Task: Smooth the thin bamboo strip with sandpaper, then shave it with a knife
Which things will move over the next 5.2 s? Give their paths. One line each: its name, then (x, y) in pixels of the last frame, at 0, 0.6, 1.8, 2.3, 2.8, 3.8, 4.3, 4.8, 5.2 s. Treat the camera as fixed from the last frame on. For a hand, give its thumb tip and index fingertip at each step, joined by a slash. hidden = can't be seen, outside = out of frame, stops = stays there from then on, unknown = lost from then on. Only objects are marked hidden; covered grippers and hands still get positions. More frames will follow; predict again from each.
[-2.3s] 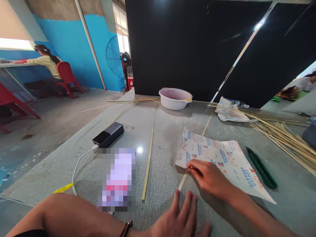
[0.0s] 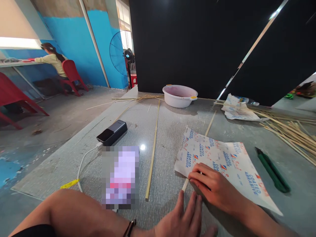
printed sandpaper sheet: (221, 162) (221, 163) (218, 163) (216, 153) (218, 158) (217, 154) (215, 151) (212, 160) (220, 157)
right hand: (195, 179)/(190, 184) (200, 184)/(189, 189) (197, 183)/(193, 192) (197, 176)/(191, 183) (197, 178)/(191, 184) (198, 177)/(190, 181) (200, 172)/(192, 171) (195, 175)/(185, 176) (200, 176)/(190, 177)

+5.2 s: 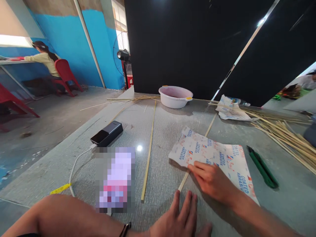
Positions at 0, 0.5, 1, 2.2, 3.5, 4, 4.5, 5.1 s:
printed sandpaper sheet: (213, 157) (212, 166) (215, 159) (208, 161) (207, 164) (215, 157) (212, 159) (209, 157)
thin bamboo strip: (184, 180) (182, 187) (181, 179) (180, 183) (181, 186) (184, 179) (184, 181) (183, 182)
right hand: (195, 176)/(185, 177) (197, 185)/(187, 186) (198, 171)/(188, 171) (194, 179)/(184, 178) (193, 182)/(186, 185) (195, 173)/(187, 176) (195, 175)/(187, 178) (195, 176)/(186, 180)

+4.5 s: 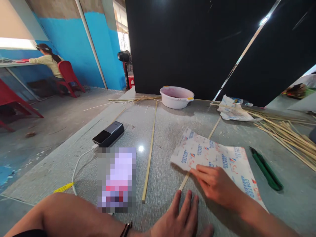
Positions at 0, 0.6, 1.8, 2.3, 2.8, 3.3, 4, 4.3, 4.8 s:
printed sandpaper sheet: (214, 159) (210, 156) (218, 160) (204, 162) (217, 154) (206, 160) (217, 154) (220, 149) (214, 156)
thin bamboo strip: (185, 180) (184, 181) (185, 180) (183, 185) (186, 176) (182, 182) (186, 173) (188, 171) (186, 174)
left hand: (200, 226)/(220, 221) (202, 226)/(220, 219) (200, 226)/(219, 219) (196, 225)/(217, 221) (198, 226)/(216, 218) (197, 224)/(205, 209) (195, 219)/(206, 209) (191, 216)/(201, 205) (195, 220)/(200, 204)
right hand: (197, 174)/(189, 178) (196, 176)/(188, 179) (200, 175)/(190, 175) (194, 179)/(185, 180) (199, 173)/(188, 172) (194, 177)/(184, 176) (198, 167)/(189, 168) (199, 161)/(191, 165) (197, 170)/(188, 172)

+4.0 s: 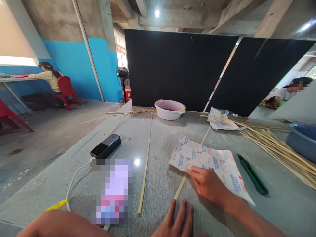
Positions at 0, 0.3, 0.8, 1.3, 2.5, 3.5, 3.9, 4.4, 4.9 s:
printed sandpaper sheet: (208, 163) (211, 158) (206, 165) (212, 160) (197, 170) (207, 172) (203, 174) (205, 171) (205, 171)
thin bamboo strip: (182, 184) (183, 182) (181, 186) (184, 186) (179, 196) (184, 189) (204, 140) (182, 192) (181, 191)
left hand: (193, 235)/(203, 221) (189, 232)/(198, 218) (193, 235)/(197, 216) outside/(211, 224) outside/(204, 218) (193, 229)/(204, 217) (188, 227)/(189, 210) (186, 222)/(188, 209) (183, 222)/(190, 209)
right hand: (192, 176)/(185, 179) (193, 171)/(187, 176) (191, 180)/(183, 182) (198, 172)/(191, 175) (187, 189)/(182, 195) (190, 184)/(185, 191) (188, 191)/(184, 200) (191, 187)/(185, 195) (190, 188)/(184, 197)

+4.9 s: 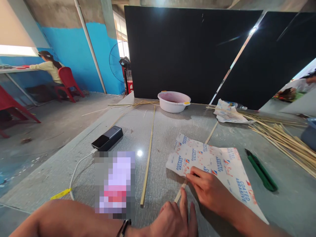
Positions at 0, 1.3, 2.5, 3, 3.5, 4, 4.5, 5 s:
printed sandpaper sheet: (210, 166) (202, 166) (202, 165) (201, 165) (199, 161) (193, 158) (191, 158) (190, 159)
thin bamboo strip: (184, 185) (179, 196) (179, 195) (179, 198) (180, 194) (180, 193) (180, 194) (180, 195)
right hand: (194, 183)/(187, 190) (189, 187)/(191, 192) (189, 187)/(187, 194) (189, 190)/(185, 198) (190, 186)/(186, 193) (190, 185)/(187, 193) stops

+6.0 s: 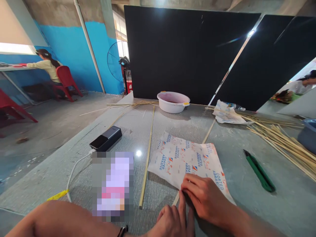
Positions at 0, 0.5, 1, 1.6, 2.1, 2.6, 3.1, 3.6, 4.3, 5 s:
printed sandpaper sheet: (187, 163) (185, 163) (184, 163) (185, 162) (187, 162) (188, 164) (189, 157) (190, 155) (188, 152) (189, 156)
thin bamboo strip: (177, 198) (177, 199) (176, 199) (176, 199) (176, 199) (175, 200) (177, 194) (179, 189) (182, 184) (180, 189)
left hand: (186, 214)/(186, 201) (186, 215)/(185, 201) (183, 214)/(188, 203) (187, 215)/(188, 202) (185, 217)/(186, 203) (187, 217)/(185, 203) (185, 216)/(190, 202) (184, 217)/(191, 202) (183, 214)/(189, 203) (178, 214)/(182, 209)
right hand: (187, 184)/(184, 192) (187, 185)/(184, 194) (187, 184)/(184, 193) (188, 185)/(184, 193) (191, 189)/(185, 194) (192, 190)/(185, 194) (193, 186)/(186, 190) (193, 184)/(185, 189) (194, 179)/(186, 182) (187, 178)/(185, 185)

